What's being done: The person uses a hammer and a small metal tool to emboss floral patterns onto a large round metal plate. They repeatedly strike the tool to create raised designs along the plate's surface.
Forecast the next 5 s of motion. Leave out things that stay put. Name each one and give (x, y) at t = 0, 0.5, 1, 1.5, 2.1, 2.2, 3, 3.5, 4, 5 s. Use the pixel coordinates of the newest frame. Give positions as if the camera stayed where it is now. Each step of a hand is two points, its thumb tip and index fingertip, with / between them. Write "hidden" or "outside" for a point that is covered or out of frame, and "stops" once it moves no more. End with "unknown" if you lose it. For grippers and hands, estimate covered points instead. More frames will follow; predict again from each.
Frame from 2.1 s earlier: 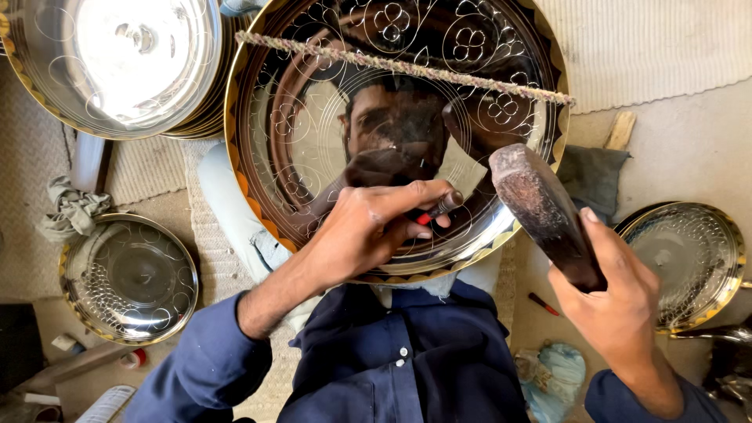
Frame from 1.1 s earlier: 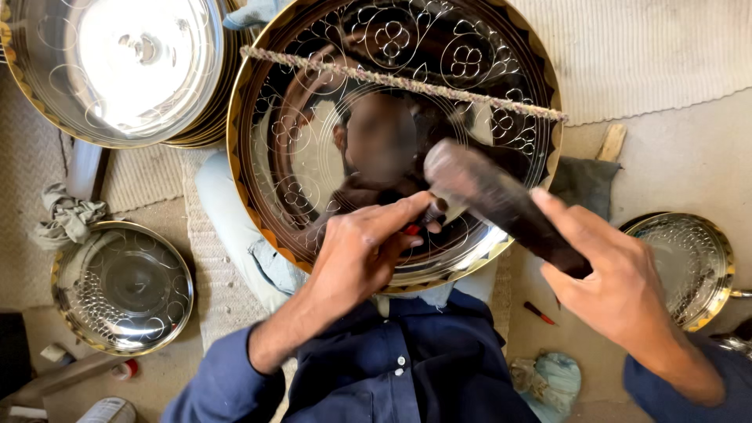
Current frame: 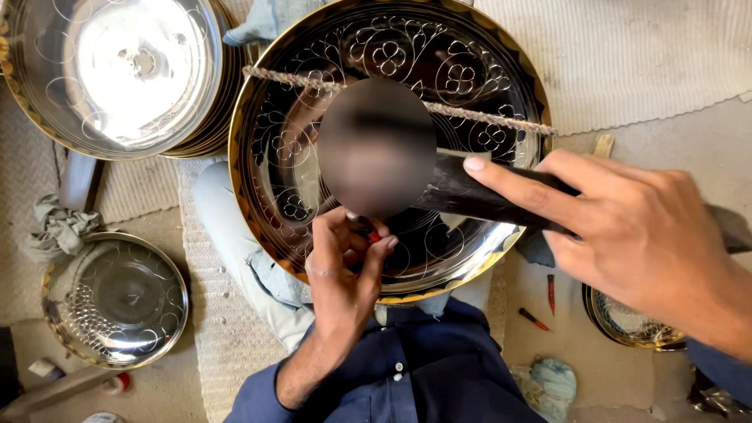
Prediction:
dark wooden mallet: (482, 190) (463, 193) (487, 173) (596, 196) (513, 243) (565, 242) (523, 294) (633, 326) (573, 262) (443, 182)
small metal punch with red band: (369, 231) (373, 231) (394, 224) (423, 233) (433, 245) (441, 250) (452, 265) (451, 267) (446, 248) (364, 226)
left hand: (387, 239)/(356, 215) (389, 240)/(363, 214) (401, 241)/(389, 204) (414, 252)/(431, 209) (419, 260)/(451, 219) (426, 265)/(465, 231) (439, 267)/(486, 264) (431, 272)/(484, 265) (423, 254)/(468, 235) (378, 233)/(355, 219)
right hand: (560, 220)/(488, 167) (541, 225)/(471, 164) (543, 226)/(506, 140) (579, 263)/(612, 194) (546, 291)/(547, 231) (535, 291)/(581, 227) (510, 315)/(554, 293) (546, 311)/(634, 309) (536, 289)/(591, 252) (551, 207)/(464, 163)

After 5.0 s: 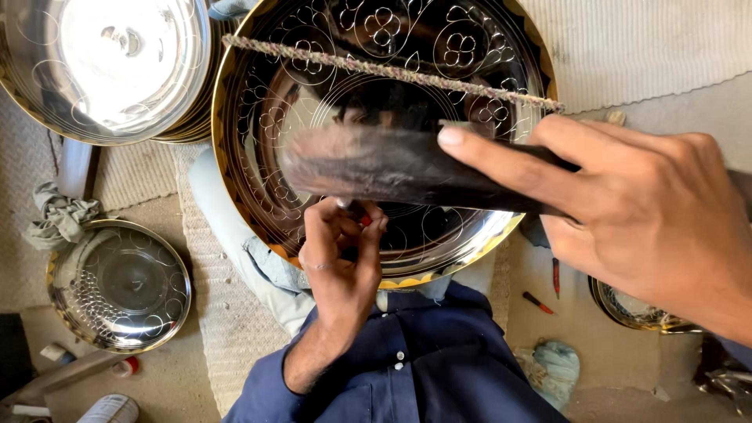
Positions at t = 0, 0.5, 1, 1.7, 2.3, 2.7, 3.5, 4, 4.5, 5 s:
dark wooden mallet: (441, 168) (452, 122) (477, 163) (588, 213) (546, 223) (544, 146) (527, 227) (589, 302) (632, 333) (554, 284)
small metal punch with red band: (360, 215) (356, 214) (388, 205) (440, 228) (390, 202) (377, 213) (439, 224) (459, 265) (459, 268) (459, 251)
left hand: (374, 222)/(349, 207) (379, 216)/(343, 207) (398, 216)/(387, 193) (424, 245)/(466, 207) (402, 220)/(388, 174) (397, 224)/(364, 193) (411, 236)/(456, 202) (430, 264)/(493, 259) (427, 265)/(490, 269) (446, 263)/(502, 246)
right hand: (557, 194)/(462, 147) (576, 186)/(520, 97) (586, 219)/(523, 133) (559, 254)/(623, 205) (556, 257)/(587, 210) (575, 200)/(605, 139) (583, 279)/(567, 214) (537, 303)/(574, 283) (542, 315)/(629, 311) (535, 302)/(573, 277)

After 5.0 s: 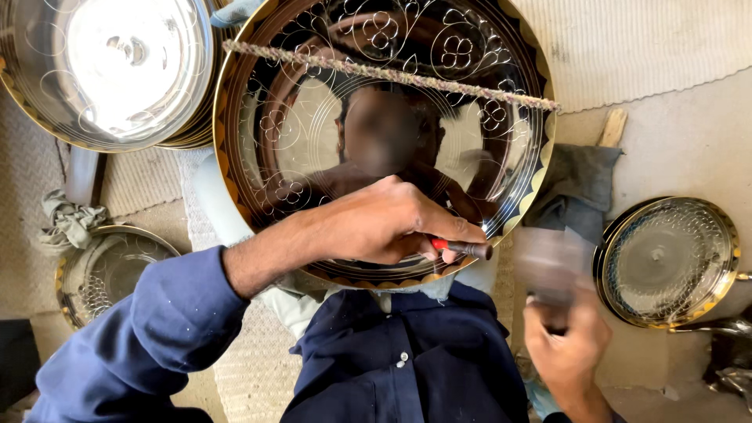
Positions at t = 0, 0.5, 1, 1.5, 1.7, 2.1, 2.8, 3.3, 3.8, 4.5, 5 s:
dark wooden mallet: (552, 280) (593, 263) (529, 285) (519, 289) (609, 324) (510, 276) (487, 164) (460, 180) (580, 139) (598, 127) (507, 173)
small metal punch with red band: (452, 246) (427, 228) (436, 257) (441, 254) (441, 264) (436, 252) (373, 209) (356, 215) (349, 215) (360, 215) (384, 211)
left hand: (440, 258)/(493, 239) (409, 243)/(452, 209) (413, 261)/(471, 250) (423, 261)/(479, 251) (414, 265)/(472, 263) (418, 256)/(469, 246) (373, 220)/(374, 178) (371, 222)/(347, 194) (366, 223)/(347, 203) (373, 227)/(352, 191) (384, 232)/(384, 183)
right hand: (535, 298)/(571, 272) (548, 284)/(633, 257) (508, 305)/(554, 274) (507, 305)/(550, 291) (532, 309)/(602, 304) (519, 299)/(546, 279) (528, 214)/(520, 134) (561, 194)/(465, 155) (571, 271)/(610, 101) (544, 218)/(589, 146) (545, 239)/(537, 143)

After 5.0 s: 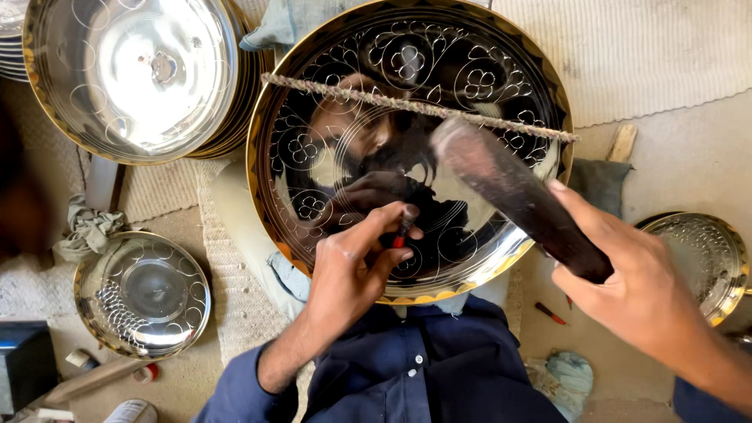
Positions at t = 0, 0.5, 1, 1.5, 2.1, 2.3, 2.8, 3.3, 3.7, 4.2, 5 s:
dark wooden mallet: (523, 200) (509, 269) (523, 290) (599, 203) (478, 190) (463, 193) (462, 193) (500, 236) (501, 279) (524, 261) (492, 232)
small metal punch with red band: (402, 234) (435, 259) (431, 248) (410, 238) (367, 232) (354, 240) (358, 239) (405, 240) (432, 266) (412, 239) (397, 233)
left hand: (401, 254)/(403, 207) (412, 275)/(458, 237) (411, 264)/(459, 233) (399, 252)/(423, 209) (377, 244)/(362, 206) (370, 246)/(343, 224) (373, 249)/(347, 221) (397, 264)/(410, 213) (412, 281)/(454, 252) (402, 261)/(429, 217) (392, 250)/(405, 202)
right hand: (559, 265)/(554, 173) (529, 320)/(542, 265) (510, 328)/(551, 289) (556, 271)/(594, 215) (546, 243)/(494, 172) (539, 229)/(474, 162) (539, 231)/(461, 164) (558, 296)/(529, 221) (519, 327)/(533, 275) (534, 308)/(561, 260) (552, 294)/(520, 219)

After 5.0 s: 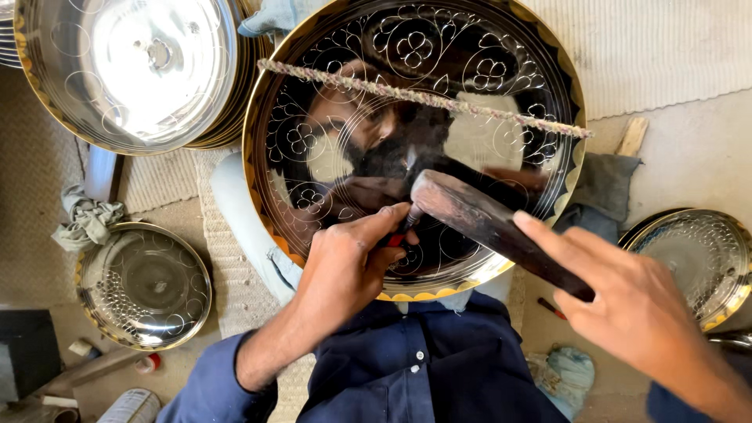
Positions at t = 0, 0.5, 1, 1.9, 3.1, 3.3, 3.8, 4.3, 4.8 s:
dark wooden mallet: (499, 231) (473, 184) (541, 233) (476, 183) (532, 191) (551, 208) (525, 273) (558, 242) (477, 201)
small metal punch with red band: (402, 233) (367, 234) (417, 236) (373, 234) (409, 231) (418, 235) (446, 259) (396, 238) (378, 240)
left hand: (396, 250)/(410, 200) (378, 250)/(360, 216) (411, 261)/(427, 207) (386, 249)/(362, 219) (413, 254)/(412, 209) (419, 258)/(430, 208) (435, 281)/(466, 241) (407, 254)/(395, 208) (389, 255)/(370, 216)
right hand: (559, 296)/(529, 219) (557, 244)/(501, 155) (574, 282)/(581, 215) (543, 234)/(488, 160) (566, 259)/(560, 159) (573, 272)/(579, 181) (547, 328)/(557, 267) (547, 293)/(589, 233) (543, 246)/(490, 171)

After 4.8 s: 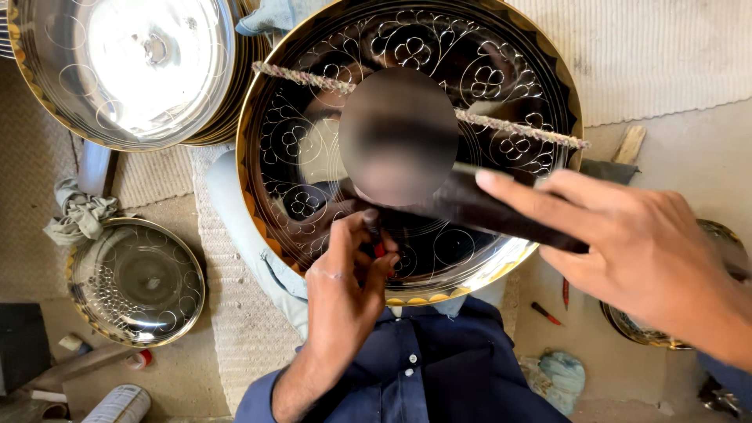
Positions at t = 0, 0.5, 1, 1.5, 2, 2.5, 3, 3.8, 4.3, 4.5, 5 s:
dark wooden mallet: (476, 202) (461, 183) (458, 206) (490, 178) (524, 232) (538, 296) (578, 319) (577, 353) (521, 337) (554, 337) (591, 346)
small metal punch with red band: (376, 240) (366, 241) (369, 250) (393, 236) (431, 243) (455, 269) (463, 286) (460, 307) (456, 313) (467, 293) (467, 296)
left hand: (386, 255)/(368, 216) (389, 250)/(352, 229) (390, 251)/(349, 240) (408, 255)/(393, 214) (426, 265)/(441, 218) (450, 288)/(489, 271) (444, 300)/(495, 280) (425, 300)/(494, 307) (428, 315)/(486, 315) (432, 287)/(500, 287) (436, 293)/(499, 289)
right hand: (540, 249)/(490, 173) (534, 215)/(453, 145) (532, 234)/(441, 164) (559, 246)/(508, 150) (571, 293)/(557, 214) (538, 345)/(575, 290) (525, 371)/(588, 322) (536, 365)/(612, 365) (521, 362)/(551, 353) (531, 356)/(587, 352) (545, 353)/(624, 351)

